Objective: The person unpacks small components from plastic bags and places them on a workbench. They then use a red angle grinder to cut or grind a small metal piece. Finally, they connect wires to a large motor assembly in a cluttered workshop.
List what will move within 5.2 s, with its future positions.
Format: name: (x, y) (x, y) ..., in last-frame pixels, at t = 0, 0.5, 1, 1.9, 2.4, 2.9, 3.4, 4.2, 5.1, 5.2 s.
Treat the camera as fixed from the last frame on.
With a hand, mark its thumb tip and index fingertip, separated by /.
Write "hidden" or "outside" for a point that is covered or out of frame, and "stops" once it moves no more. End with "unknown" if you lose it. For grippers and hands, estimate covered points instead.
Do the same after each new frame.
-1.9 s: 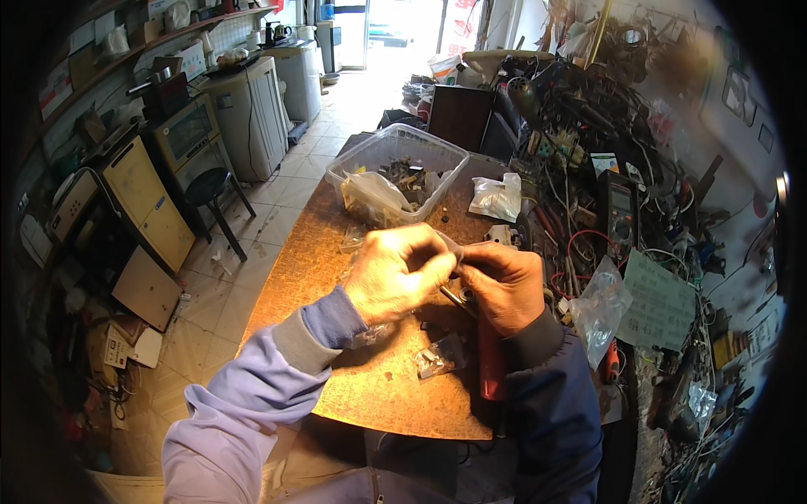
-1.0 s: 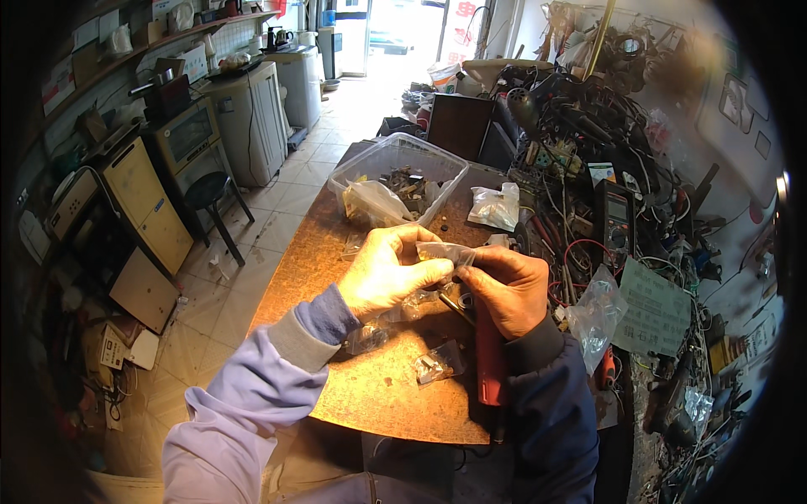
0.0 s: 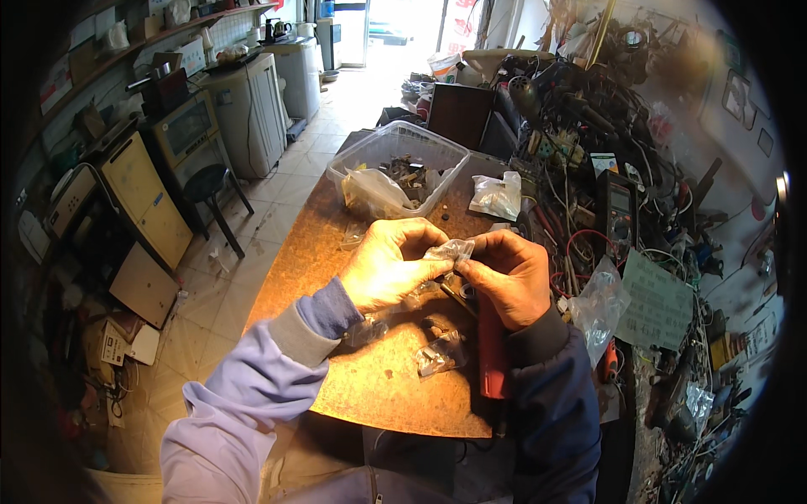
small clear plastic bag: (449, 252) (426, 218) (409, 268) hidden hidden hidden hidden hidden hidden hidden
carbon brush with spring and brass cap: (462, 256) (468, 243) (484, 233) (486, 228) (458, 251) (456, 251) (462, 259) (531, 237) (513, 321) (509, 325)
red angle grinder: (493, 334) (493, 334) (493, 334) (493, 334) (493, 334) (493, 334) (493, 334) (493, 334) (501, 301) (500, 298)
left hand: (449, 265)/(451, 249) (414, 224)/(418, 213) (399, 247)/(397, 234) (441, 286)/(437, 275) (447, 265)/(450, 253) (449, 267)/(453, 261) (448, 278)/(451, 269) (452, 287)/(454, 273) (441, 385)/(478, 368) (433, 389)/(474, 367)
right hand: (462, 265)/(466, 251) (475, 259)/(479, 248) (486, 245)/(486, 236) (487, 246)/(486, 232) (467, 267)/(465, 252) (465, 271)/(463, 261) (459, 276)/(460, 249) (530, 245)/(526, 237) (516, 328)/(512, 318) (511, 332)/(508, 325)

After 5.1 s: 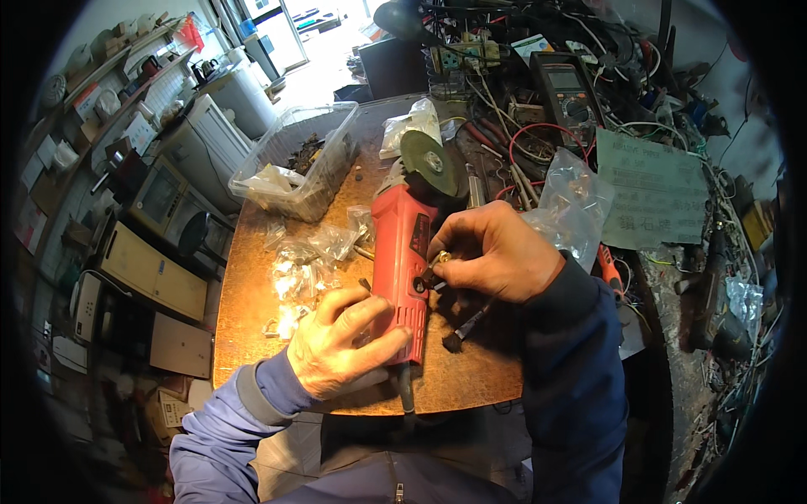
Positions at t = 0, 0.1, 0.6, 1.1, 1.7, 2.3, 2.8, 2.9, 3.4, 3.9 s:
carbon brush with spring and brass cap: (435, 267) (433, 273) (423, 276) (419, 278) (416, 278) (413, 265) (421, 295) (421, 297) (417, 296) (396, 287)
red angle grinder: (406, 249) (408, 246) (404, 244) (403, 244) (402, 246) (388, 237) (391, 245) (386, 242) (400, 250) (401, 261)
left hand: (382, 357)/(407, 332) (379, 362)/(404, 332) (375, 360)/(394, 325) (377, 362)/(396, 327) (387, 364)/(400, 328) (402, 366)/(388, 313) (396, 380)/(389, 306) (385, 379)/(383, 298) (413, 346)/(365, 300) (406, 356)/(378, 314)
right hand: (440, 275)/(435, 264) (437, 281)/(435, 273) (435, 279)/(433, 272) (433, 282)/(426, 267) (427, 283)/(425, 268) (411, 277)/(413, 269) (419, 301)/(418, 288) (418, 302)/(419, 291) (412, 299)/(416, 291) (404, 298)/(407, 280)

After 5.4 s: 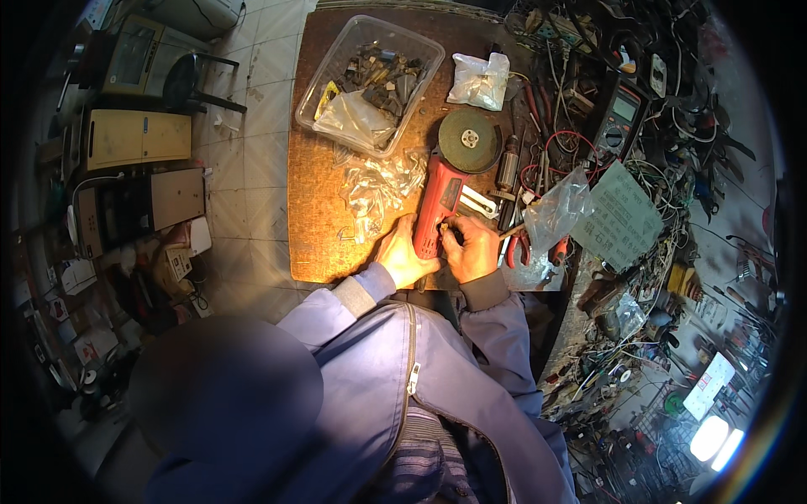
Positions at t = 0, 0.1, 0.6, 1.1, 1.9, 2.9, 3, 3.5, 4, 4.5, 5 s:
carbon brush with spring and brass cap: (446, 226) (446, 226) (450, 230) (460, 228) (424, 245) (438, 244) (439, 243) (473, 202) (490, 151) (477, 186) (292, 228)
red angle grinder: (445, 193) (445, 193) (446, 192) (443, 193) (445, 189) (445, 189) (445, 189) (440, 192) (444, 185) (439, 213) (439, 213)
left hand: (440, 258)/(416, 218) (440, 259)/(416, 219) (438, 260)/(414, 215) (426, 229)/(414, 206) (412, 241)/(419, 237) (396, 233)/(407, 215) (392, 234)/(402, 218) (433, 228)/(410, 219) (455, 220)/(419, 210) (404, 227)/(398, 220) (247, 233)/(257, 229)
right hand: (448, 231)/(449, 222) (449, 231)/(450, 222) (454, 235)/(457, 225) (464, 235)/(465, 226) (430, 253)/(432, 238) (447, 249)/(445, 239) (447, 250)/(444, 240) (474, 207)/(479, 200) (494, 155)/(499, 149) (482, 193)/(483, 189) (299, 219)/(299, 217)

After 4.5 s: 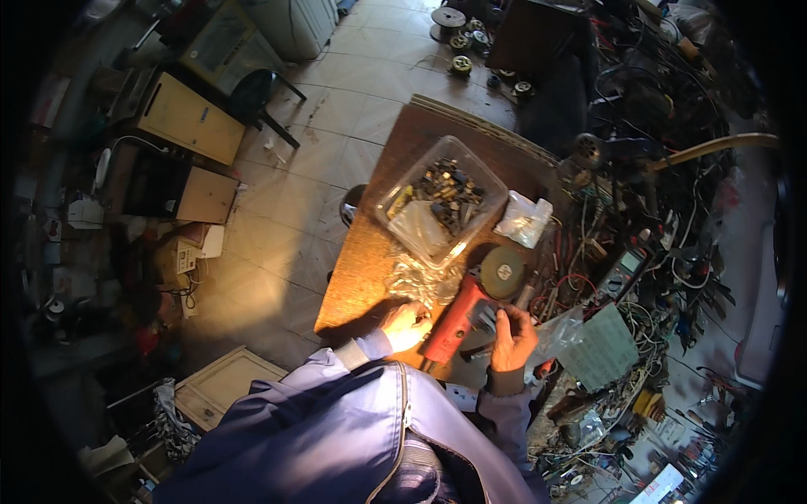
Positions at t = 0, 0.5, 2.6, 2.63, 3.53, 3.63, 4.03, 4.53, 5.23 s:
carbon brush with spring and brass cap: (499, 307) (340, 296) (492, 31) (496, 29) (612, 57) stops
left hand: (429, 322)/(424, 314) (291, 281)/(300, 280) outside outside (590, 13)/(591, 18) (594, 19)/(594, 24) (601, 25)/(601, 30) stops
right hand: (501, 314)/(503, 310) (351, 292)/(350, 290) (497, 25)/(500, 29) (497, 26)/(499, 28) (613, 57)/(610, 59) stops

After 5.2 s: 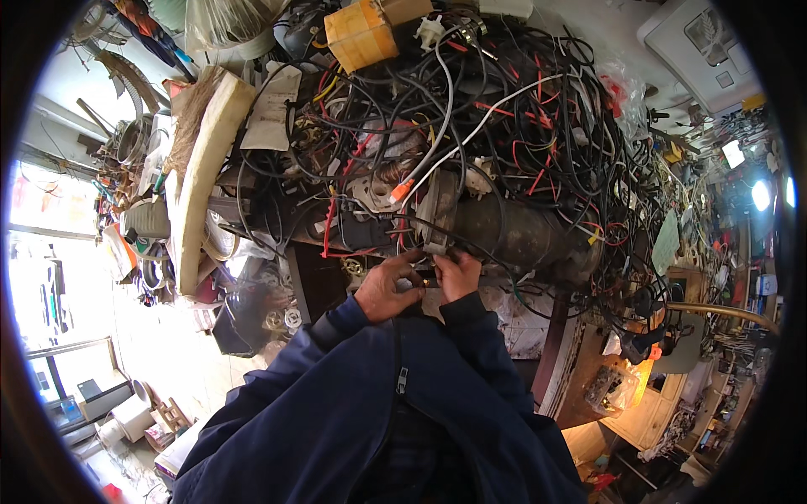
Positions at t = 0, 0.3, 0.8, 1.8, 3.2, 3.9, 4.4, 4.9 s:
left hand: (420, 294)/(417, 285) (420, 294)/(415, 287) (419, 294)/(415, 286) (419, 293)/(416, 284) (406, 256)/(410, 247) (417, 250)/(418, 243) stops

